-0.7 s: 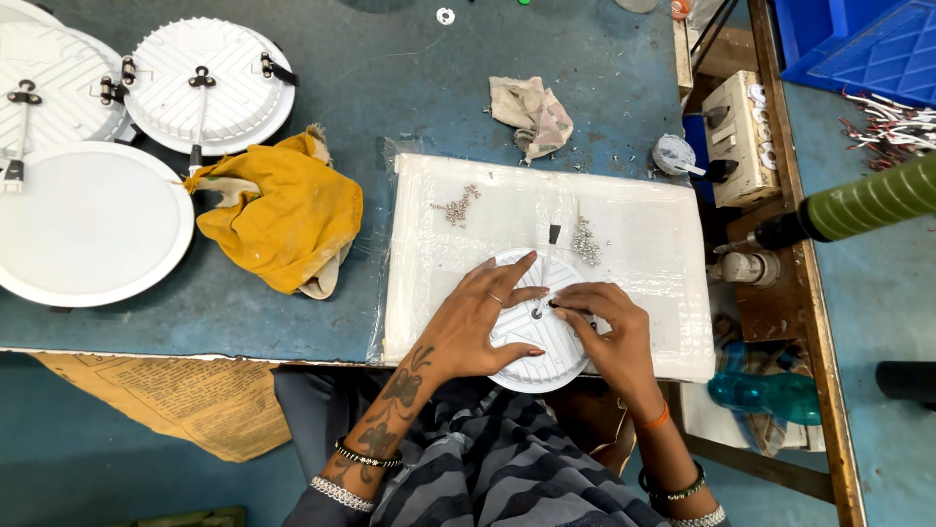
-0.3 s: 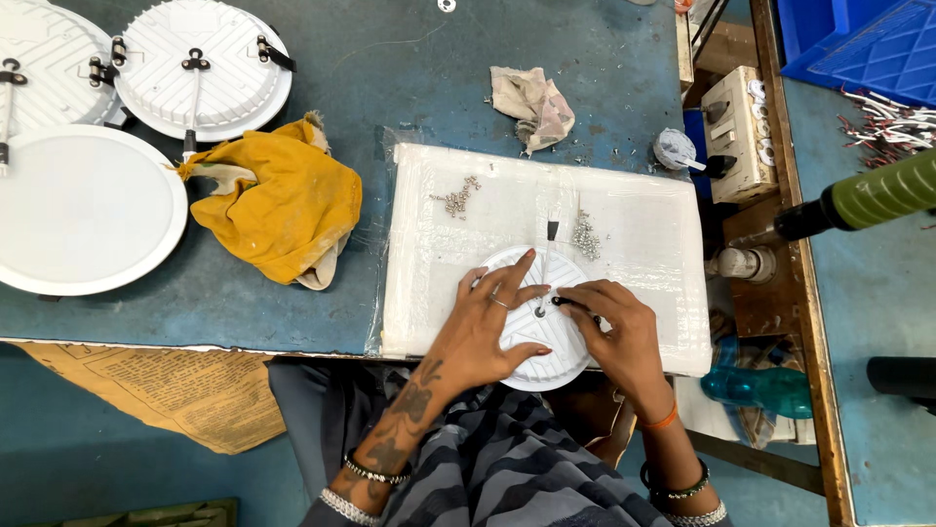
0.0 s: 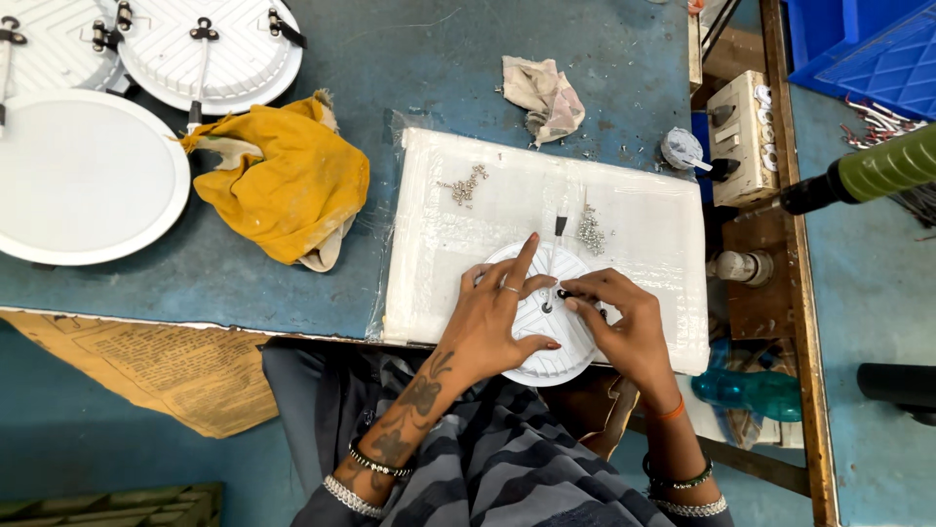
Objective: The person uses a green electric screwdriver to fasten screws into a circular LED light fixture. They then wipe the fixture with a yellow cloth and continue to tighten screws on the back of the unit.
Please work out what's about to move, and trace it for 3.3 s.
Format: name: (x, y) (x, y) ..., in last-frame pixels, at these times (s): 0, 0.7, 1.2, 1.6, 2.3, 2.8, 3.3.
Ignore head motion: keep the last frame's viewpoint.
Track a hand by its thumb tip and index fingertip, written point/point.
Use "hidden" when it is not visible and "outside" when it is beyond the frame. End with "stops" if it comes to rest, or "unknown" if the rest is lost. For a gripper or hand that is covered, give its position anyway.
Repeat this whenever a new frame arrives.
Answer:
small black cable clamp: (563, 294) (558, 287) (554, 288) (548, 290) (545, 288) (552, 293) (550, 295)
left hand: (557, 351)/(530, 237) (557, 343)/(525, 224) (560, 342)/(522, 222) (559, 340)/(523, 222) (543, 298)/(528, 229) (545, 286)/(527, 229) (548, 294)/(527, 227)

